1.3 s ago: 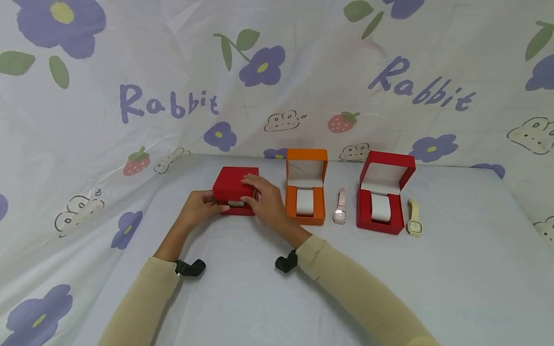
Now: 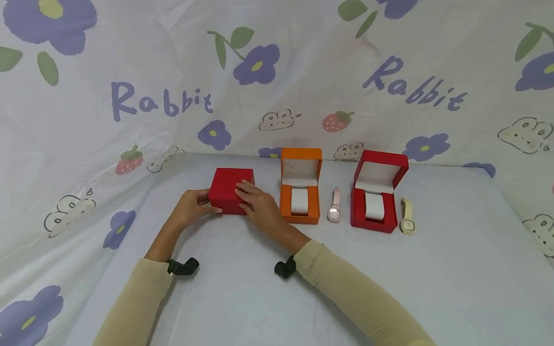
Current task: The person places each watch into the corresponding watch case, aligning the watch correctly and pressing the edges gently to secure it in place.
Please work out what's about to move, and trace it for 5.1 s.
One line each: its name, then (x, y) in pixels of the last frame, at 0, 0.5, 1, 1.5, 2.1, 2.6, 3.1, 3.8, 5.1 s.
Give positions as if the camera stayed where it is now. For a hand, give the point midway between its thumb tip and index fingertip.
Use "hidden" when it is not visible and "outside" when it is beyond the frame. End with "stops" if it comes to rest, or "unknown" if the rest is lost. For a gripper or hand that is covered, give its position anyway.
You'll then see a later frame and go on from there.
left hand: (230, 198) (227, 188) (229, 179) (241, 180) (262, 187) (281, 191) (292, 193) (298, 196) (301, 199)
right hand: (245, 195) (248, 194) (264, 187) (285, 196) (308, 197) (328, 194) (336, 197) (336, 208) (326, 206)

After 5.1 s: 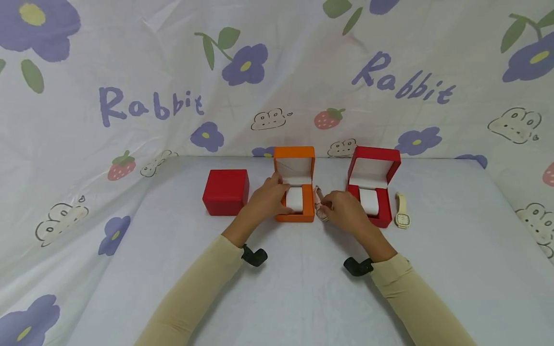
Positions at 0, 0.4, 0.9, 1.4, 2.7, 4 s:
pink watch: (321, 210) (322, 210) (322, 206) (325, 196) (327, 194) (324, 183)
right hand: (321, 204) (320, 204) (323, 195) (325, 187) (327, 183) (327, 177)

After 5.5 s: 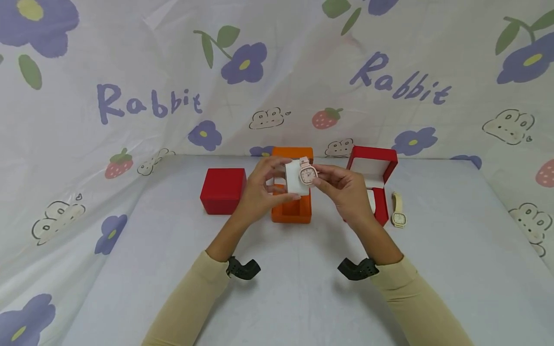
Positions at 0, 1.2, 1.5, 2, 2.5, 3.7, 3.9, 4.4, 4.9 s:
white watch cushion: (297, 179) (297, 177) (297, 178) (297, 179) (300, 180) (304, 184) stops
right hand: (315, 172) (313, 172) (312, 173) (314, 173) (317, 176) (316, 182) (316, 182) (312, 184) (312, 184)

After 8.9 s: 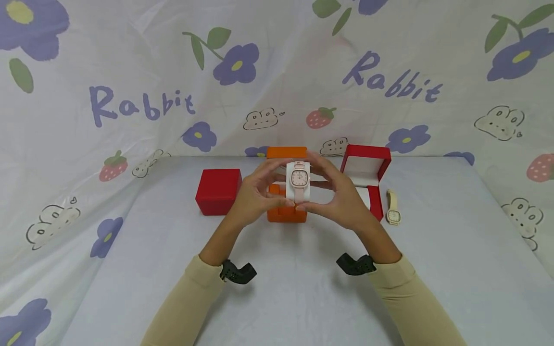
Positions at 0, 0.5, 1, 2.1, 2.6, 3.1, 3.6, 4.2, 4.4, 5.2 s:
pink watch: (299, 179) (300, 180) (299, 181) (295, 176) (296, 178) (294, 176) (293, 177) (290, 179) (289, 182) (287, 186)
white watch cushion: (298, 181) (299, 183) (298, 183) (294, 180) (295, 181) (293, 181) (291, 182) (290, 185) (288, 188) (286, 192)
left hand: (295, 180) (296, 180) (296, 180) (292, 178) (293, 178) (290, 177) (289, 178) (289, 181) (287, 184) (287, 188)
right hand: (304, 179) (302, 182) (301, 183) (304, 181) (303, 181) (300, 180) (301, 181) (298, 183) (296, 186) (294, 189)

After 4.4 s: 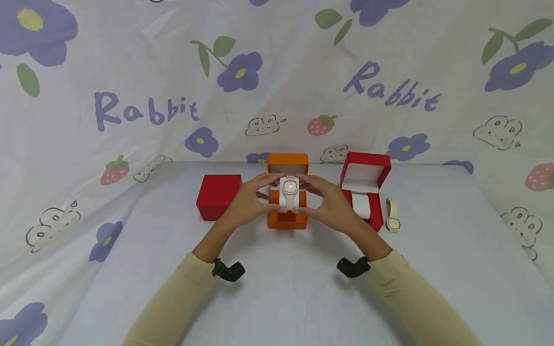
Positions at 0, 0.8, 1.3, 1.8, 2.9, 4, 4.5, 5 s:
left hand: (288, 189) (288, 193) (287, 198) (287, 199) (286, 200) (286, 199) (285, 199) (280, 199)
right hand: (297, 191) (295, 195) (295, 199) (295, 199) (295, 201) (294, 202) (294, 201) (313, 168)

